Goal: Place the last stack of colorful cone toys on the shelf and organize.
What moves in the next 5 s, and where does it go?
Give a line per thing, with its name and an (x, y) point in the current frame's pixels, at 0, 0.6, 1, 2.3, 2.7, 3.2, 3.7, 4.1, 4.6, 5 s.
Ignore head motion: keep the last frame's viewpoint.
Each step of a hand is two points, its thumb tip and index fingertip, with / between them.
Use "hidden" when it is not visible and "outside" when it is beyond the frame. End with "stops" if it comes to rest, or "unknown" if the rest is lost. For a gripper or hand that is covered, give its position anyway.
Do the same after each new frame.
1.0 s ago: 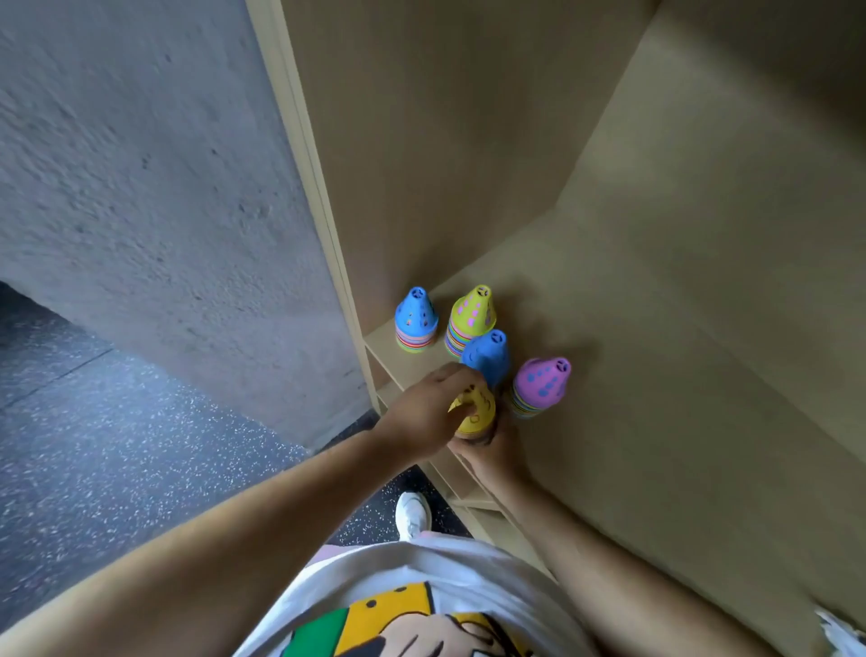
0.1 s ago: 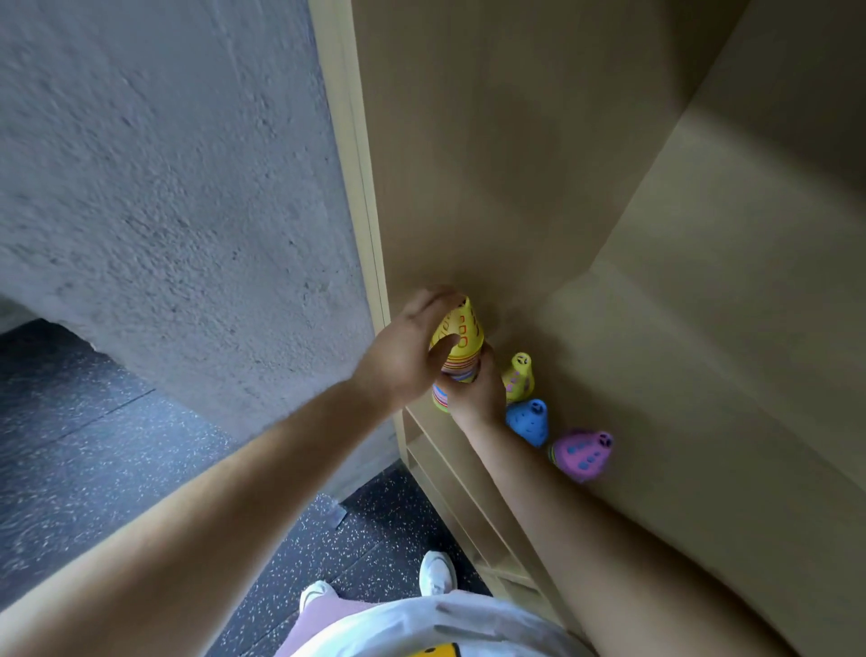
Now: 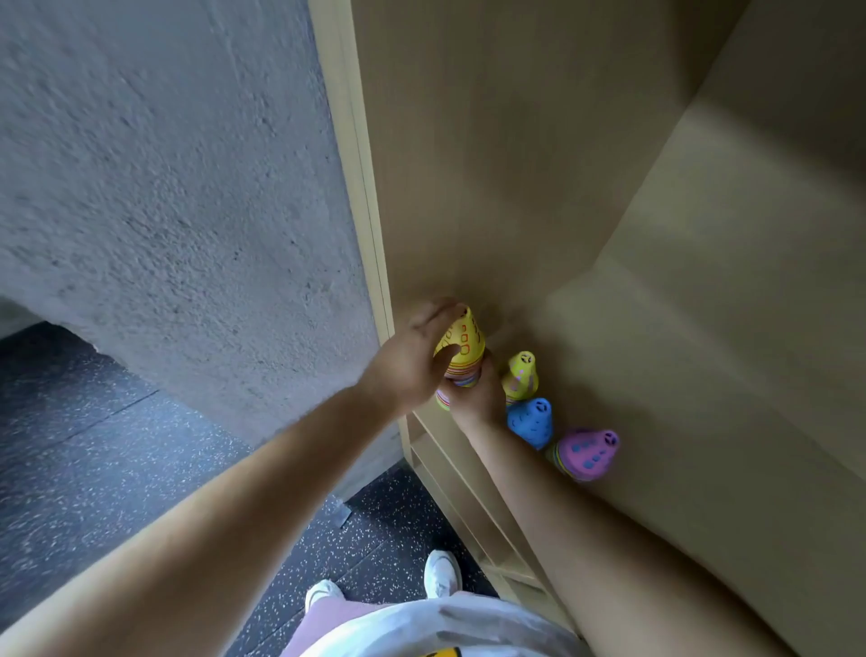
cone stack with pink top: (585, 455) (585, 455) (595, 458) (645, 351) (523, 273) (477, 311) (471, 295) stops
cone stack with blue top: (530, 423) (530, 423) (530, 423) (530, 423) (530, 423) (530, 423) (530, 423) (539, 442) (519, 434) (531, 432)
left hand: (448, 346)/(458, 305) (454, 368)/(470, 321) (568, 457)/(588, 420) (637, 338)/(667, 284) (528, 243)/(555, 197) (456, 300)/(484, 260) (506, 369)/(532, 331) (504, 465)/(534, 432) (482, 453)/(509, 430) (496, 443)/(533, 417)
right hand: (438, 377)/(464, 352) (475, 403)/(492, 380) (599, 458)/(611, 438) (609, 395)/(641, 363) (498, 328)/(526, 284) (453, 353)/(477, 323) (504, 387)/(529, 341) (544, 455)/(564, 417) (495, 465)/(520, 424) (503, 458)/(529, 428)

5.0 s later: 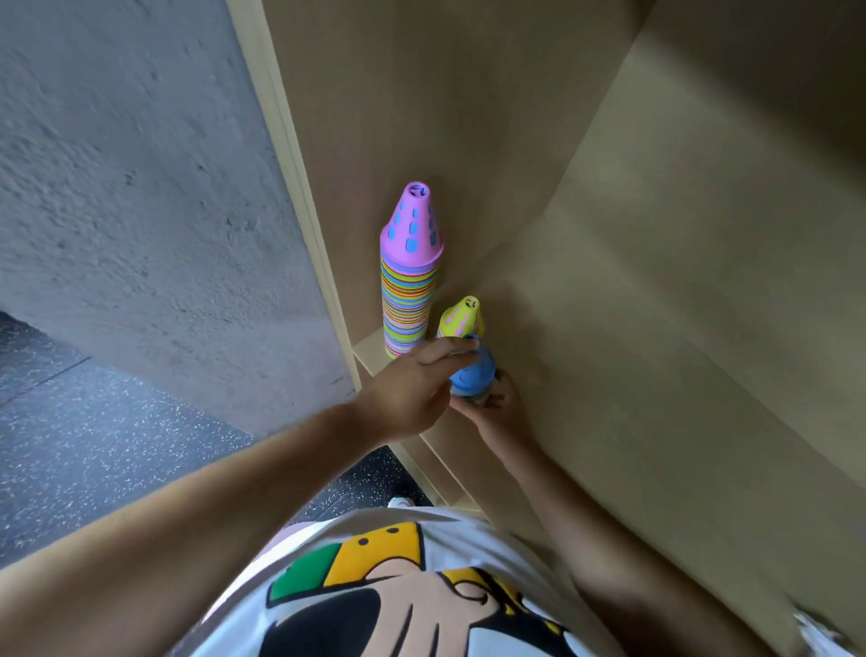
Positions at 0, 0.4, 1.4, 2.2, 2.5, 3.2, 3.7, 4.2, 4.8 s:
cone stack with blue top: (472, 373) (509, 230) (422, 140) (412, 154) stops
cone stack with yellow, pink-marked top: (460, 322) (460, 322) (460, 322) (460, 322) (455, 327) (506, 252) hidden outside outside
left hand: (438, 384)/(474, 357) (476, 241)/(510, 185) (400, 191)/(436, 102) (458, 357)/(480, 298) (430, 377)/(454, 329) (482, 321)/(517, 272) outside (428, 57)/outside (422, 84)/outside
right hand: (448, 400)/(474, 371) (466, 302)/(497, 271) (392, 231)/(433, 189) (453, 378)/(491, 331) (448, 382)/(484, 338) (479, 327)/(502, 299) outside (404, 115)/(446, 87) (388, 157)/(439, 108)

